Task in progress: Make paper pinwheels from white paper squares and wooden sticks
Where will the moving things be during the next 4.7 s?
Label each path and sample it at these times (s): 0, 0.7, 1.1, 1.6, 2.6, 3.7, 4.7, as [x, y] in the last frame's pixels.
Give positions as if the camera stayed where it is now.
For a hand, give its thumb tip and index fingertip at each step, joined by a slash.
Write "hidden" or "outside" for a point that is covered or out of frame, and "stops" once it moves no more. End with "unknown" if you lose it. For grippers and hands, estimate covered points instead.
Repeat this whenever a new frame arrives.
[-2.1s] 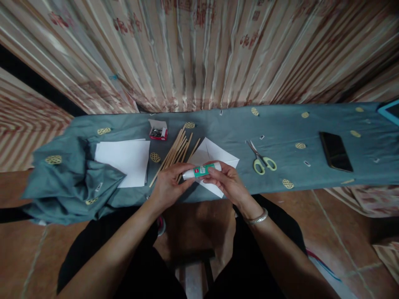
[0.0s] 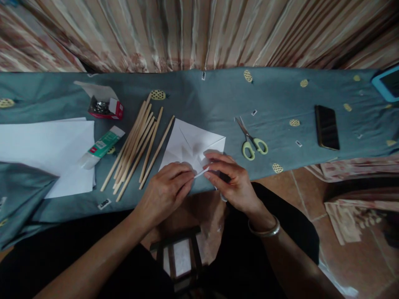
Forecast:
white paper pinwheel square: [193, 154] [193, 154] [193, 154] [194, 153] [195, 155] [205, 154] [208, 159]
left hand: [192, 181]/[197, 177] [191, 181]/[197, 175] [191, 179]/[198, 175] [191, 179]/[197, 175] [193, 180]/[195, 175] [205, 186]/[206, 177] [199, 189]/[203, 183]
right hand: [208, 174]/[204, 171] [202, 168]/[201, 168] [202, 169]/[201, 169] [202, 170]/[192, 158] [216, 156]/[207, 139] [234, 163]/[234, 153] [222, 173]/[218, 170]

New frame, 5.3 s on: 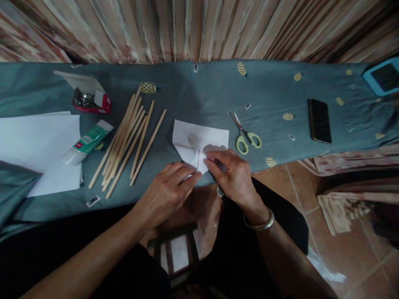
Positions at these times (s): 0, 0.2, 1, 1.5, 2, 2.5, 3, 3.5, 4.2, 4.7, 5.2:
left hand: [194, 183]/[202, 178] [194, 183]/[202, 177] [194, 183]/[202, 176] [195, 183]/[202, 176] [195, 183]/[202, 177] [194, 181]/[196, 178] [191, 178]/[195, 174] [171, 155]/[181, 149] [194, 178]/[202, 176] [191, 176]/[199, 174] [190, 177]/[197, 173]
right hand: [208, 161]/[204, 158] [207, 161]/[202, 158] [205, 161]/[203, 156] [205, 163]/[199, 154] [202, 167]/[195, 156] [194, 166]/[188, 157] [218, 141]/[213, 126] [228, 161]/[220, 151] [227, 171]/[213, 158] [219, 181]/[209, 169] [223, 181]/[214, 170]

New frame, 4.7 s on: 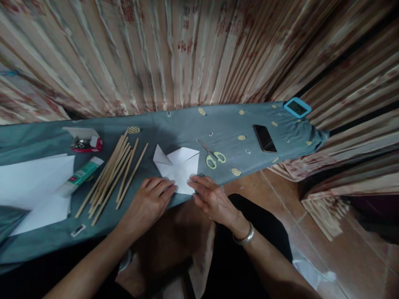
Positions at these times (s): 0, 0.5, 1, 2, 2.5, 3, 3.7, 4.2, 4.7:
left hand: [170, 193]/[178, 190] [171, 194]/[176, 189] [171, 197]/[176, 193] [175, 195]/[179, 191] [175, 197]/[179, 194] [174, 194]/[180, 181] [174, 192]/[178, 186] stops
right hand: [195, 194]/[186, 185] [199, 194]/[190, 185] [197, 195]/[188, 191] [190, 202]/[187, 188] [190, 193]/[186, 191] [185, 181]/[183, 181] [180, 177]/[180, 178] stops

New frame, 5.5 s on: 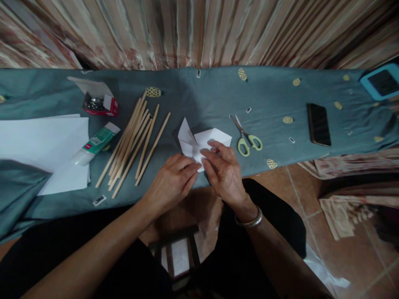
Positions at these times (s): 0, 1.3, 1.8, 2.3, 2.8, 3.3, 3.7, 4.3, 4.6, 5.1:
left hand: [197, 174]/[203, 168] [196, 173]/[200, 168] [185, 160]/[192, 155] [200, 183]/[203, 177] [196, 180]/[199, 177] [192, 181]/[192, 177] [196, 188]/[200, 181] [195, 183]/[199, 179] [196, 184]/[200, 181] [166, 167]/[173, 159]
right hand: [206, 160]/[199, 153] [227, 147]/[224, 128] [233, 156]/[232, 146] [237, 159]/[235, 148] [230, 178]/[217, 166] [219, 182]/[214, 169] [220, 182]/[213, 171] [229, 180]/[219, 169] [228, 178]/[219, 174] [226, 177]/[219, 177]

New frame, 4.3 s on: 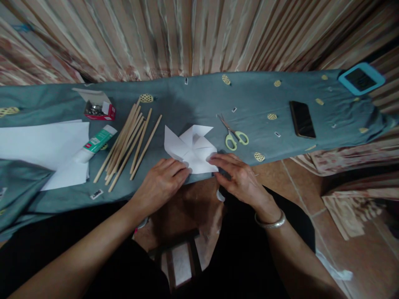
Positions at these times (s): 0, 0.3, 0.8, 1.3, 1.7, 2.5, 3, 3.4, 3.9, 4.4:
left hand: [185, 175]/[189, 173] [186, 177]/[190, 174] [156, 161]/[163, 154] [177, 149]/[180, 150] [183, 147]/[186, 145] stops
right hand: [217, 172]/[207, 162] [215, 169]/[207, 167] [214, 169]/[207, 169] [212, 168]/[206, 167] [212, 167]/[205, 167] [210, 164]/[204, 164] [200, 154]/[196, 153] [194, 150]/[190, 151] stops

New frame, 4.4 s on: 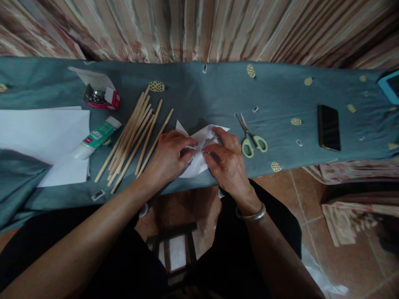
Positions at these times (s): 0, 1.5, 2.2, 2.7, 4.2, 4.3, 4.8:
left hand: [194, 150]/[197, 147] [194, 151]/[198, 147] [183, 146]/[187, 133] [194, 161]/[197, 156] [167, 153]/[184, 154] [170, 147]/[187, 149] [180, 143]/[195, 146]
right hand: [205, 153]/[202, 153] [207, 160]/[194, 153] [207, 164]/[194, 154] [207, 166]/[192, 151] [208, 162]/[199, 153] stops

